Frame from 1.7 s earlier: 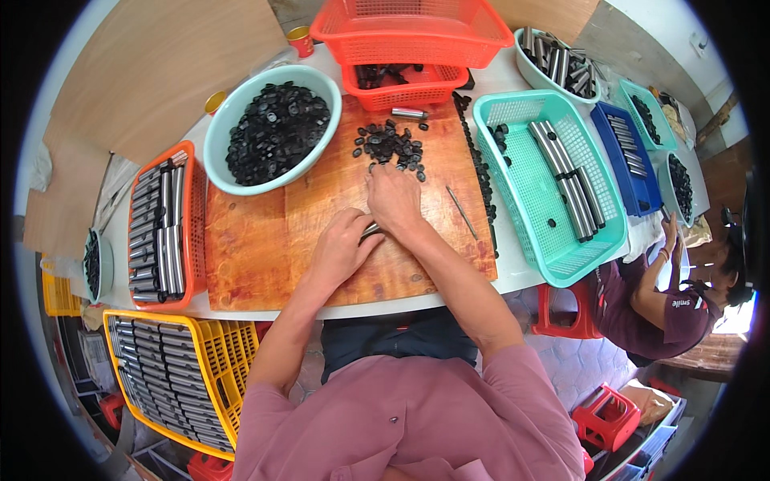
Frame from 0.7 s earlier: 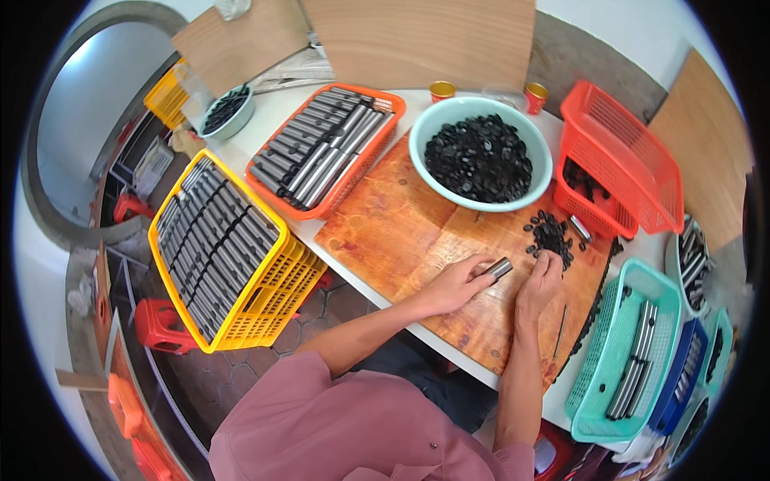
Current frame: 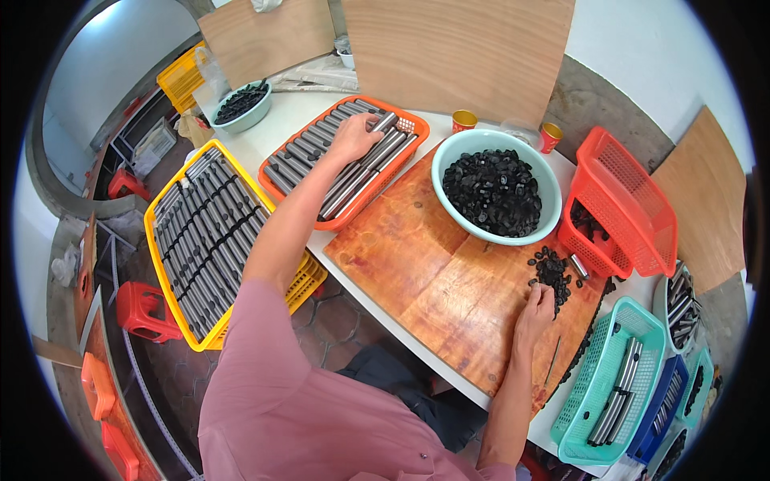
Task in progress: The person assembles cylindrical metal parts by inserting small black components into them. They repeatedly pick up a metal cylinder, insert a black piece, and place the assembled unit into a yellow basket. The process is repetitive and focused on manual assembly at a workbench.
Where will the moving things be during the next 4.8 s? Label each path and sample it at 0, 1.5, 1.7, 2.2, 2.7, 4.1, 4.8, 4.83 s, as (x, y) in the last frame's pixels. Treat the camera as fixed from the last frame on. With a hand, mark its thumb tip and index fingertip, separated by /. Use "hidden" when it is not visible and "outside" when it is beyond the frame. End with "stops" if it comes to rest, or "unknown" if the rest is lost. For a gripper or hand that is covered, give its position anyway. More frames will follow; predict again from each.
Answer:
left hand: (382, 135)/(375, 119) (395, 131)/(395, 122) (388, 107)/(390, 100) (367, 138)/(375, 127) (377, 127)/(380, 120) (390, 134)/(396, 125) stops
right hand: (538, 285)/(534, 290) (531, 288)/(530, 292) (531, 288)/(530, 293) (526, 287)/(527, 291) stops

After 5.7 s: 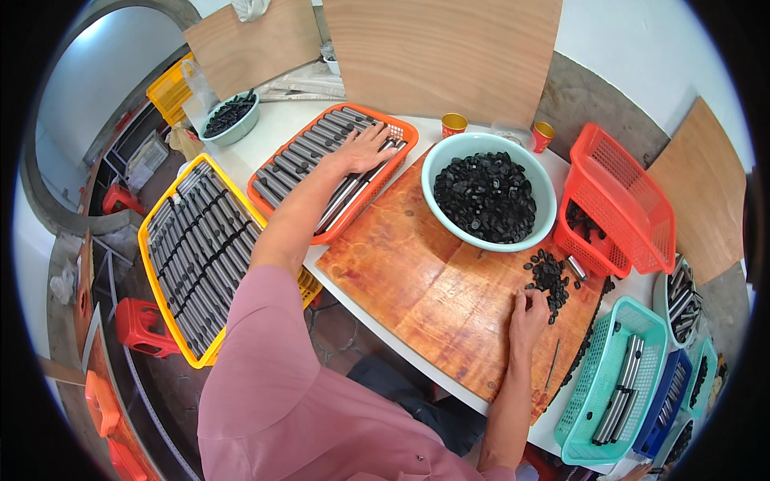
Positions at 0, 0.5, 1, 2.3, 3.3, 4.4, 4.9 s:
metal cylinder with black cap: (627, 361) (627, 361) (627, 361) (627, 361) (627, 361) (636, 351) (548, 333)
left hand: (393, 150)/(385, 127) (316, 130)/(311, 115) (420, 306)/(420, 281) (423, 294)/(420, 280) outside (481, 296)/(486, 276) (536, 305)/(541, 315)
right hand: (522, 291)/(524, 296) (521, 290)/(523, 294) (526, 292)/(528, 297) (528, 287)/(530, 289) (511, 309)/(514, 305) (639, 352)/(645, 352) (569, 308)/(572, 319)

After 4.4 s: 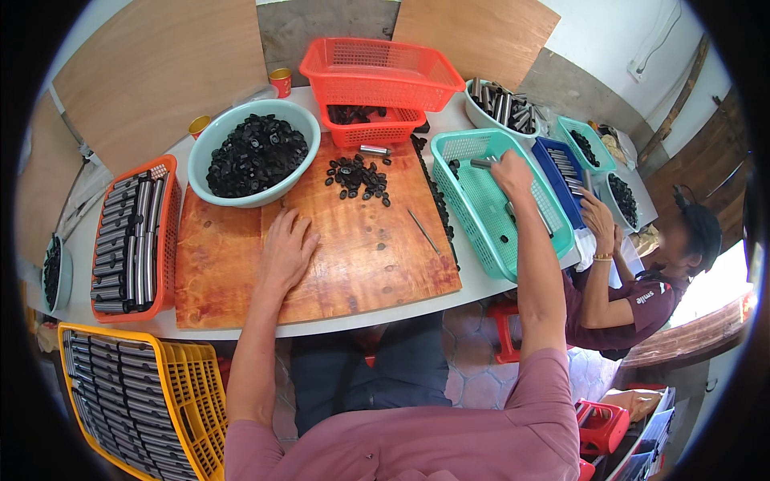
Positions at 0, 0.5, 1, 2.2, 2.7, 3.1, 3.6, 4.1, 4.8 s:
metal cylinder with black cap: (492, 166) (384, 210) (342, 196) (333, 194) (332, 194) (336, 196) (338, 192) (340, 190) (344, 191)
left hand: (313, 237)/(304, 220) (356, 201)/(371, 206) (333, 191)/(350, 189) (325, 183)/(334, 184) (323, 185)/(335, 184) (327, 187)/(340, 183) (330, 185)/(340, 184) (333, 187)/(346, 183) (342, 193)/(350, 188)
right hand: (495, 164)/(503, 162) (382, 178)/(396, 185) (388, 174)/(394, 173) (356, 205)/(353, 198) (367, 202)/(362, 197) (367, 212)/(363, 202) (367, 213)/(365, 203) (361, 205)/(356, 189) (361, 209)/(351, 196)

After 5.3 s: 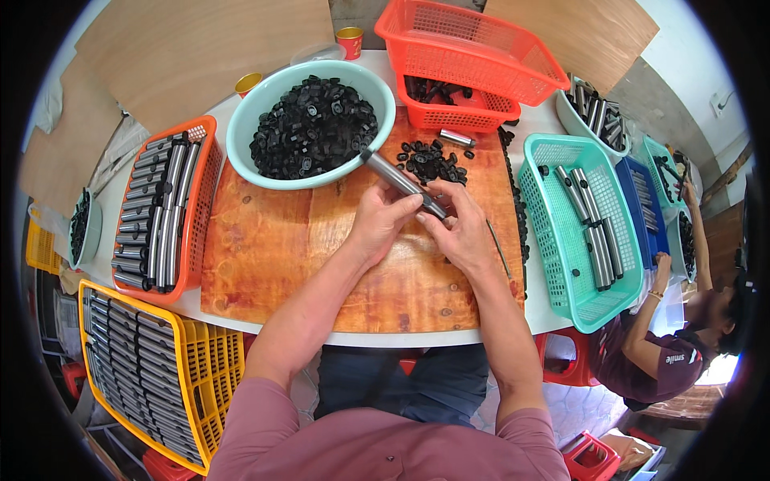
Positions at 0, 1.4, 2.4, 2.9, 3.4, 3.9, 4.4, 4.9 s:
metal cylinder with black cap: (405, 185) (428, 214) (417, 237) (416, 236) (439, 237) (429, 220) (367, 246) (381, 241)
small black oval insert: (427, 201) (440, 214) hidden hidden hidden hidden hidden hidden
left hand: (420, 199)/(414, 179) (435, 222)/(441, 216) (430, 203)/(442, 231) (431, 206)/(438, 230) (451, 212)/(457, 235) (433, 217)/(432, 225) (377, 255)/(368, 239) (390, 249)/(380, 237)
right hand: (427, 212)/(429, 191) (452, 213)/(450, 187) (447, 211)/(443, 193) (445, 211)/(443, 194) (473, 205)/(469, 190) (464, 195)/(456, 182) (408, 237)/(399, 224) (415, 236)/(411, 223)

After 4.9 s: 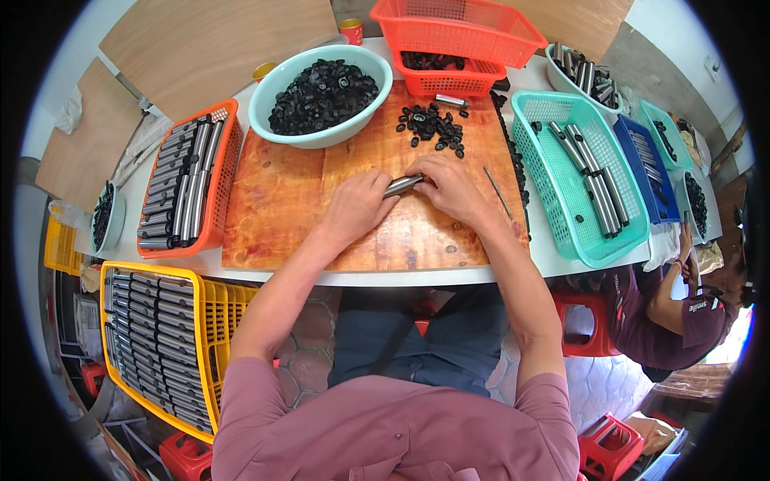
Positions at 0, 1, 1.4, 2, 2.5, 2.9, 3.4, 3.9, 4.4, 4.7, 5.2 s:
metal cylinder with black cap: (387, 191) (376, 198) (376, 196) (358, 189) (178, 158) (199, 159) (199, 150) (205, 143) (203, 147) (200, 147) (192, 150)
left hand: (396, 199)/(386, 187) (399, 205)/(391, 195) (396, 201)/(385, 191) (362, 182)/(371, 199) (198, 166)/(190, 148) (203, 146)/(210, 133) (200, 145)/(199, 140) (214, 139)/(213, 134) (219, 145)/(214, 143) (210, 146)/(208, 146) (200, 144)/(198, 134)
right hand: (418, 185)/(413, 173) (389, 158)/(397, 160) (392, 146)/(397, 152) (408, 134)/(405, 149) (404, 137)/(409, 154) (406, 138)/(411, 154) (405, 140)/(409, 154) stops

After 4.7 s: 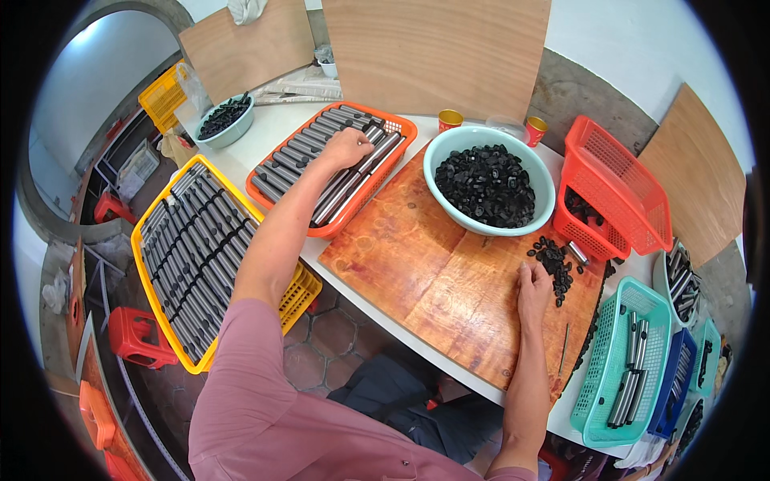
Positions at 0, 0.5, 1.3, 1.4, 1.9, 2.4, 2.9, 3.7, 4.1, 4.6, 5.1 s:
metal cylinder with black cap: (632, 339) (632, 339) (632, 339) (632, 339) (632, 339) (632, 339) (629, 335) (639, 312) (545, 282) (536, 269) (530, 268)
left hand: (370, 149)/(367, 145) (367, 144)/(369, 132) (529, 267)/(526, 263) (525, 263)/(522, 263) (519, 257)/(522, 251) (513, 249)/(515, 247) (511, 249)/(512, 248) (529, 265)/(537, 272) (534, 290)/(546, 289) (529, 271)/(537, 271) (525, 265)/(532, 269)
right hand: (524, 263)/(521, 275) (522, 263)/(521, 274) (532, 265)/(530, 267) (530, 269)/(532, 265) (562, 299)/(570, 294) (593, 379)/(600, 369) (629, 344)/(632, 342) (654, 308)/(656, 312) (560, 253)/(558, 260) (567, 271)/(565, 274) (570, 276)/(573, 276)

